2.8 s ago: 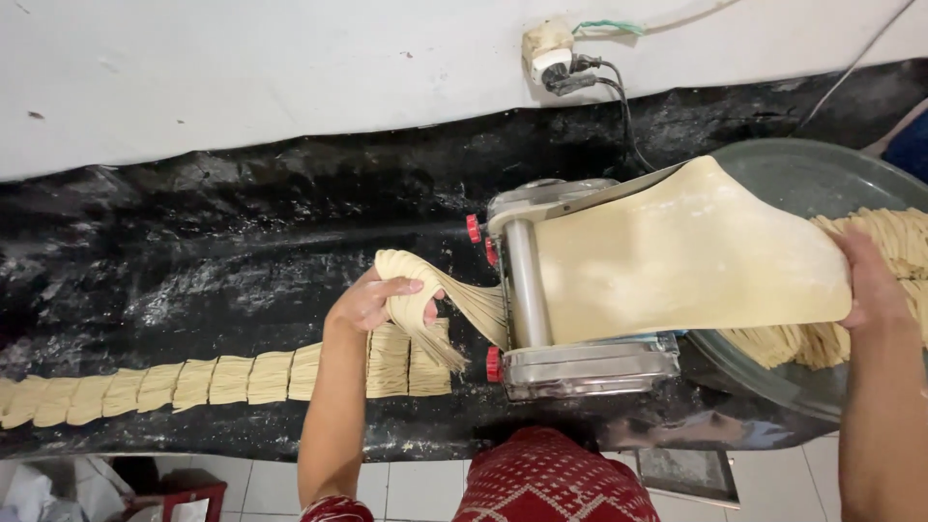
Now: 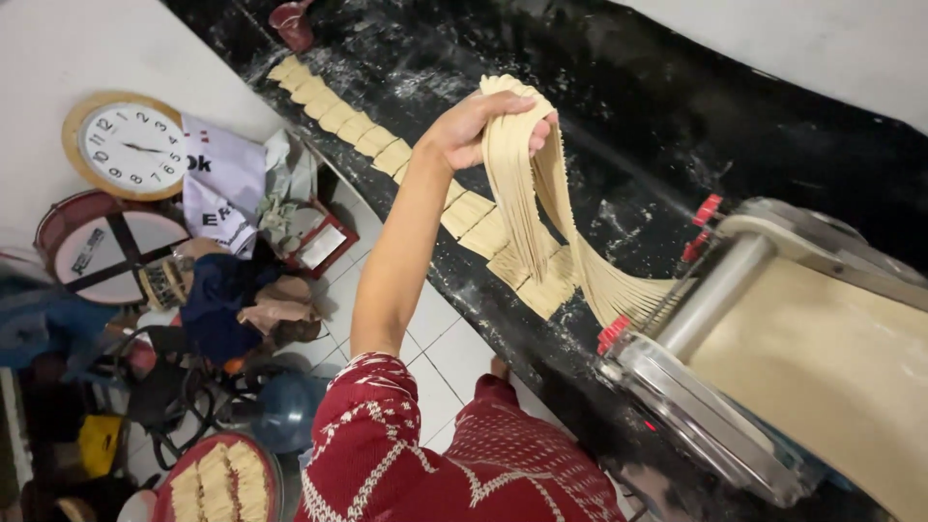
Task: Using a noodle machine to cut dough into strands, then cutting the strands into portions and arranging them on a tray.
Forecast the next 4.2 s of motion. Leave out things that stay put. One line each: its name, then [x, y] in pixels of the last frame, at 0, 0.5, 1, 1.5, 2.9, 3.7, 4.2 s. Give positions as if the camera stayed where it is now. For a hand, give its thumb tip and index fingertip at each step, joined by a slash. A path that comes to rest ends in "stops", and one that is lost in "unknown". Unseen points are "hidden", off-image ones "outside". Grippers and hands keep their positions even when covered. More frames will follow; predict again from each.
long bundle of noodle strands: [548, 181] [478, 126] [464, 108] [501, 137] [447, 127] [433, 132] [406, 104]
left hand: [535, 104]/[551, 118] [457, 77]/[475, 95] [439, 69]/[449, 73] [435, 54]/[451, 71] [330, 41]/[343, 65] [320, 63]/[335, 79] [302, 39]/[326, 69]

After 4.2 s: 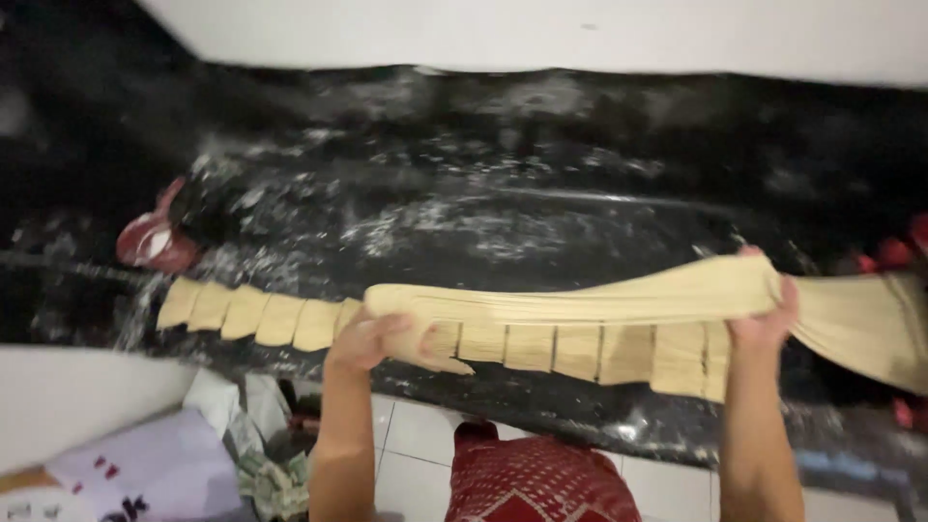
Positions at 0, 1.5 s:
long bundle of noodle strands: [580, 306] [542, 289]
left hand: [415, 319]/[459, 333] [342, 331]/[357, 313]
right hand: [787, 280]/[760, 250] [763, 249]/[748, 227]

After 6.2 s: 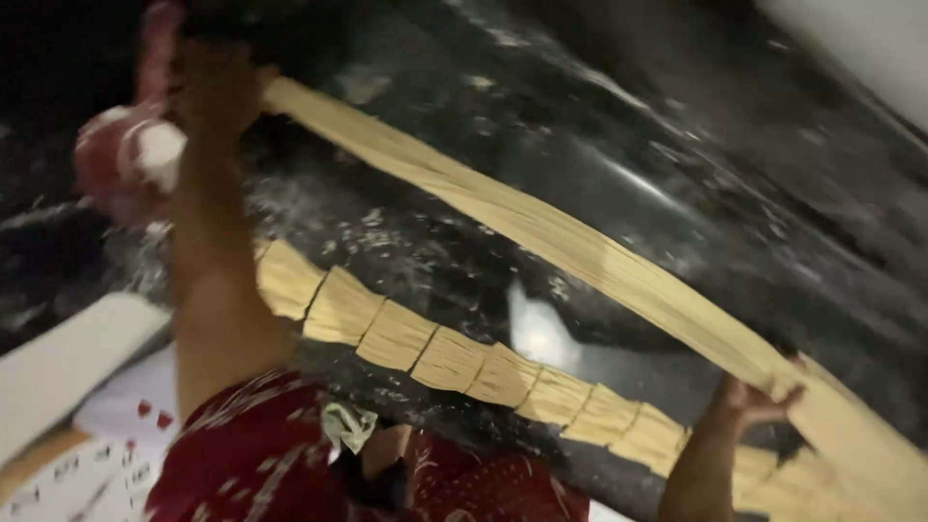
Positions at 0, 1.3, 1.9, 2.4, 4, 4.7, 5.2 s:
long bundle of noodle strands: [558, 239] [700, 325] [731, 337] [830, 410] [799, 415] [777, 403] [778, 404]
left hand: [272, 72]/[250, 60] [701, 345]/[713, 315] [704, 346]/[722, 321] outside outside outside outside
right hand: [804, 382]/[804, 362] outside outside outside outside unknown

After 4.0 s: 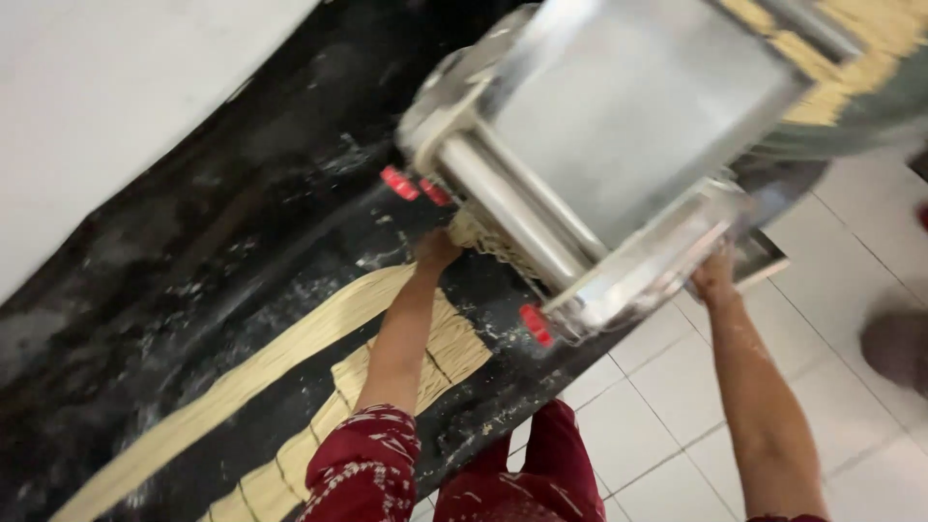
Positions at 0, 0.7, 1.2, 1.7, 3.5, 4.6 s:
long bundle of noodle strands: [246, 380] [225, 389] [241, 383] [241, 378] [193, 419] [193, 419]
metal cleaver: hidden hidden [493, 361] [414, 279] [487, 310] [487, 310]
short bundle of noodle strands: hidden hidden hidden hidden [364, 312] [344, 335]
left hand: [460, 239]/[446, 236] [462, 252]/[456, 236] [457, 256]/[456, 246] [457, 256]/[454, 229] [419, 263]/[393, 275] [324, 255]/[339, 262]

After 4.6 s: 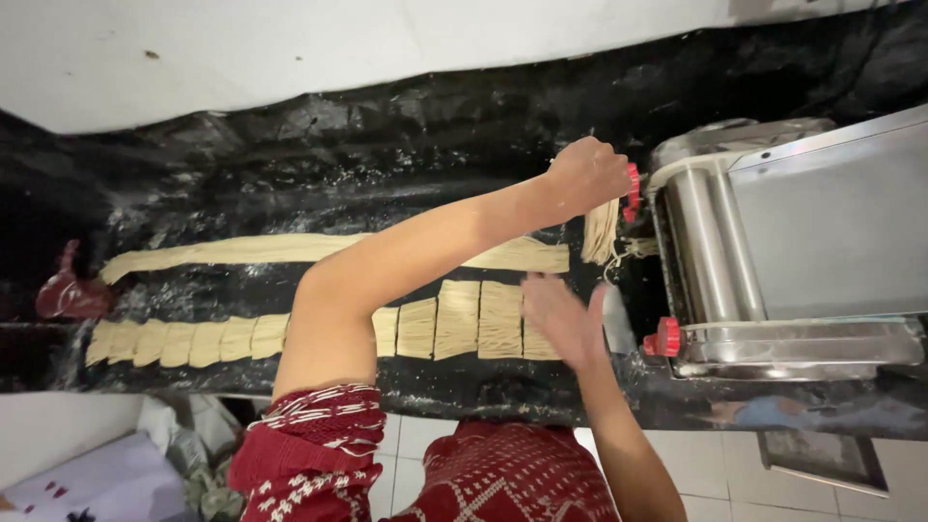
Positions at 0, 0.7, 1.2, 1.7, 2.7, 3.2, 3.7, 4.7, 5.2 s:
metal cleaver: [618, 319] [618, 319] [618, 319] [618, 319] [588, 289] [572, 233] [573, 243] [608, 321] [614, 356]
short bundle of noodle strands: [600, 225] [551, 223] [536, 234] [521, 227] [509, 223] stops
left hand: [586, 179]/[594, 190] [503, 226]/[504, 209] [494, 242]/[493, 230] [478, 236]/[476, 227] [464, 218]/[463, 213] [475, 222]/[478, 197] [554, 271]/[562, 218] [588, 273]/[596, 226] [600, 283]/[604, 247]
right hand: [603, 285]/[550, 276] [620, 215]/[614, 225] [590, 224]/[591, 225] [599, 272]/[611, 272] [582, 314]/[596, 311] [560, 265]/[574, 259] [569, 279]/[582, 264] [592, 360]/[606, 359] [606, 403]/[620, 392]

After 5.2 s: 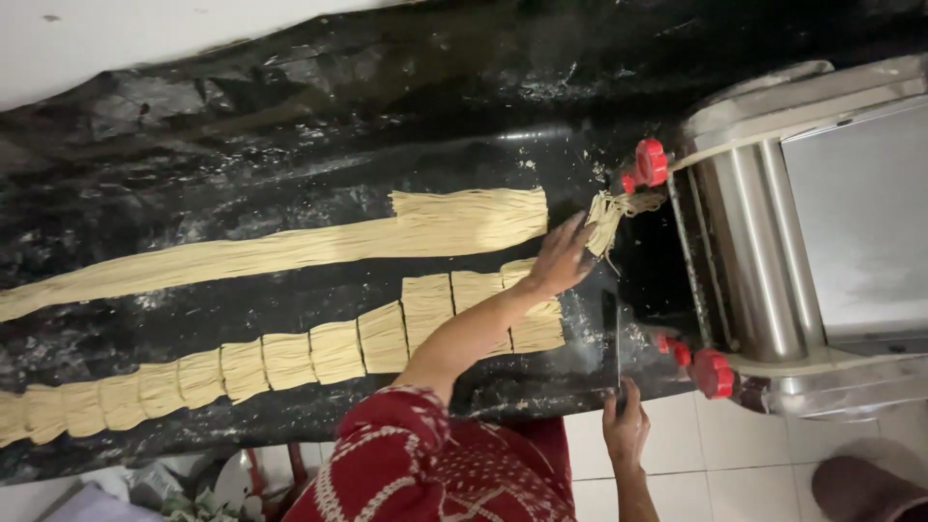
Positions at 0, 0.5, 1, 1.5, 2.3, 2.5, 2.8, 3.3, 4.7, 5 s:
metal cleaver: [613, 341] [547, 266] [491, 204] [487, 201] [490, 197] [490, 207] [490, 209] [486, 204] [425, 204] [429, 204]
small rectangular noodle portion: hidden hidden hidden hidden hidden hidden [508, 209] [499, 206] [487, 202] [487, 202]
left hand: [592, 263]/[594, 220] [459, 249]/[445, 198] [480, 245]/[478, 184] [483, 237]/[479, 182] [485, 234]/[481, 178] [483, 233]/[480, 184] [481, 221]/[476, 188] [479, 213]/[468, 182] [407, 223]/[391, 177] [382, 199]/[375, 172]
right hand: [610, 393]/[623, 376] [544, 315]/[549, 306] [489, 248]/[495, 237] [486, 248]/[493, 237] [485, 255]/[506, 231] [487, 246]/[505, 230] [486, 249]/[502, 232] [485, 247]/[501, 233] [420, 247]/[436, 233] [426, 248]/[439, 237]

